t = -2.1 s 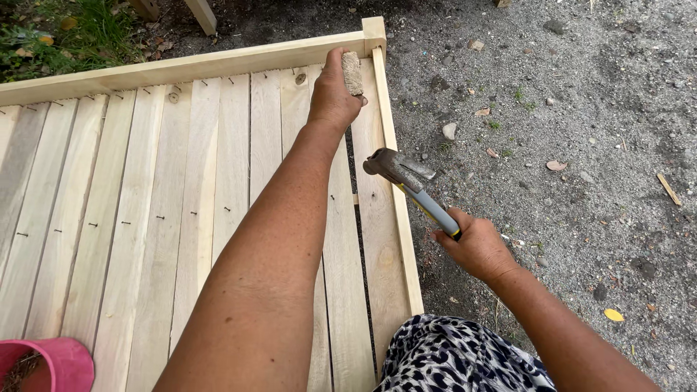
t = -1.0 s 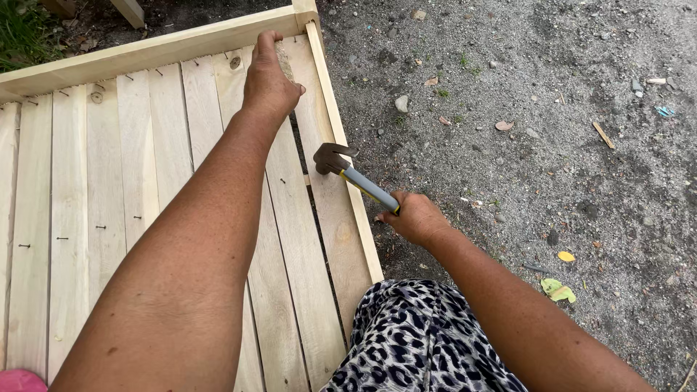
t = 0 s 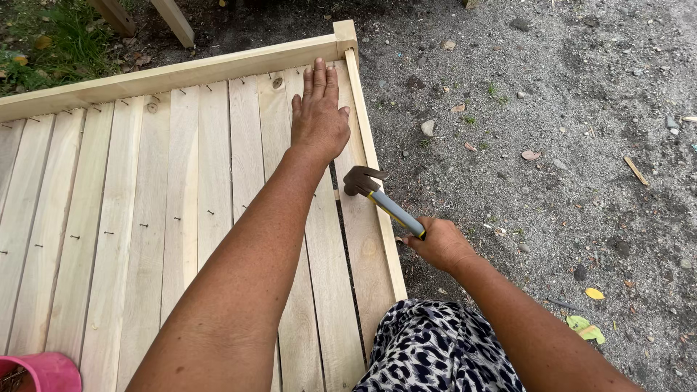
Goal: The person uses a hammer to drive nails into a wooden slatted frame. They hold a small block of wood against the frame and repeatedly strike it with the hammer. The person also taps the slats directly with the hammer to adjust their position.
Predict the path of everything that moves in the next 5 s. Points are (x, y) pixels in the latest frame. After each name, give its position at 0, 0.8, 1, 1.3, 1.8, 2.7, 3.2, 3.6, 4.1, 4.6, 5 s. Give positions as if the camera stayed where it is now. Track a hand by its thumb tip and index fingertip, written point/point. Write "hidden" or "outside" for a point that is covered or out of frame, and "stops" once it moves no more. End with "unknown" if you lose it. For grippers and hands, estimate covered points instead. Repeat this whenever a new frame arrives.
claw hammer with grey, black and yellow handle: (415, 228) (422, 223) (420, 215) (419, 223) (417, 215) (419, 213) (422, 219) (427, 204) (422, 156) (401, 134) (404, 131)
small wooden block: hidden hidden hidden hidden hidden hidden hidden (346, 94) (344, 83) (340, 78) (339, 69)
left hand: (346, 110)/(331, 68) (344, 97)/(334, 67) (346, 93)/(335, 66) (340, 90)/(332, 63) (344, 93)/(333, 68) (349, 84)/(340, 67) (353, 91)/(342, 67) (319, 110)/(343, 60) (340, 109)/(343, 48) (353, 98)/(335, 56) (353, 94)/(332, 50)
right hand: (403, 238)/(413, 234) (416, 230)/(416, 219) (418, 229)/(424, 223) (410, 232)/(415, 223) (406, 224)/(409, 216) (409, 228)/(415, 222) (412, 229)/(417, 221) (411, 221)/(424, 210) (396, 162)/(411, 167) (381, 141)/(397, 137) (381, 138)/(395, 137)

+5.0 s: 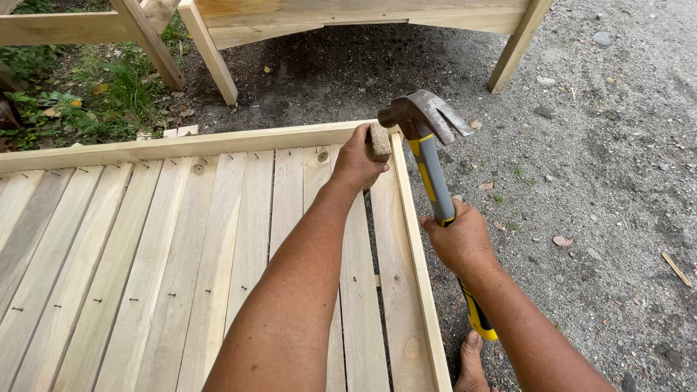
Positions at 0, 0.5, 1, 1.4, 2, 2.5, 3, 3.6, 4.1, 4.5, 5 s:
claw hammer with grey, black and yellow handle: (444, 213) (439, 221) (416, 233) (430, 210) (427, 184) (418, 194) (420, 196) (419, 194) (427, 177) (428, 176) (425, 191)
left hand: (389, 168)/(373, 126) (393, 117)/(375, 111) (375, 122)/(366, 127) (375, 120)/(365, 128) (373, 122)/(363, 127) (376, 121)/(366, 125) (379, 123)/(370, 129) stops
right hand: (420, 218)/(434, 218) (418, 227)/(431, 229) (407, 245)/(414, 254) (420, 218)/(429, 228) (417, 186)/(423, 202) (409, 192)/(418, 208) (409, 197)/(420, 211) (410, 195)/(420, 210) (416, 171)/(426, 182) (421, 180)/(425, 197) (418, 188)/(425, 200)

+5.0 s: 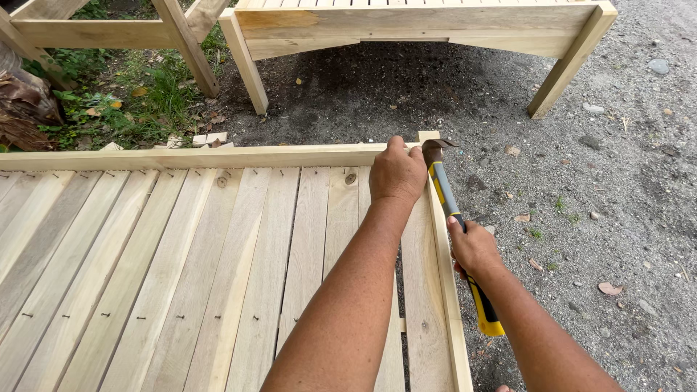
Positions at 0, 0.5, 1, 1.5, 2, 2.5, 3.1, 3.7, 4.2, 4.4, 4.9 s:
claw hammer with grey, black and yellow handle: (456, 220) (448, 216) (448, 218) (444, 243) (436, 264) (435, 262) (439, 259) (436, 260) (436, 269) (437, 272) (439, 275)
small wooden block: hidden hidden hidden hidden (407, 214) (403, 220) (414, 202) (406, 218) (368, 236) (346, 233) (342, 208)
left hand: (415, 145)/(404, 148) (419, 144)/(406, 148) (418, 146)/(407, 151) (432, 180)/(419, 174) (435, 207)/(420, 216) (421, 224)/(398, 213) (415, 177)/(424, 196) (423, 203)/(426, 218) (378, 217)/(378, 239) (356, 211)/(360, 232) (340, 177)/(336, 187)
right hand: (450, 216)/(456, 230) (439, 216)/(450, 236) (443, 210)/(455, 221) (436, 242)/(445, 261) (426, 263)/(437, 286) (426, 262)/(437, 286) (431, 259)/(439, 287) (426, 258)/(436, 288) (428, 270)/(437, 299) (428, 272)/(438, 300) (430, 276)/(443, 302)

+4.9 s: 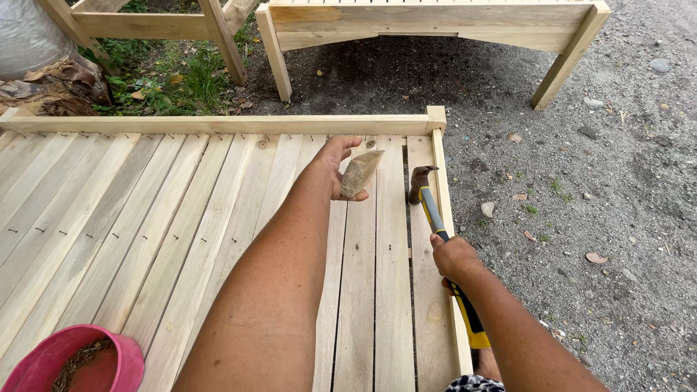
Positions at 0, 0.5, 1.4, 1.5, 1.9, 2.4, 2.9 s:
small wooden block: (359, 173) (398, 189) (387, 181) (386, 181) (357, 170) (343, 179) (343, 171)
left hand: (359, 145)/(355, 156) (382, 201)/(384, 189) (412, 233)/(402, 195) (402, 229)/(378, 190) (353, 197)/(332, 175) (338, 204)/(322, 176) (347, 190)/(340, 153)
right hand: (433, 234)/(444, 258) (433, 234)/(442, 260) (421, 228)/(430, 257) (423, 228)/(432, 254) (423, 231)/(434, 257) stops

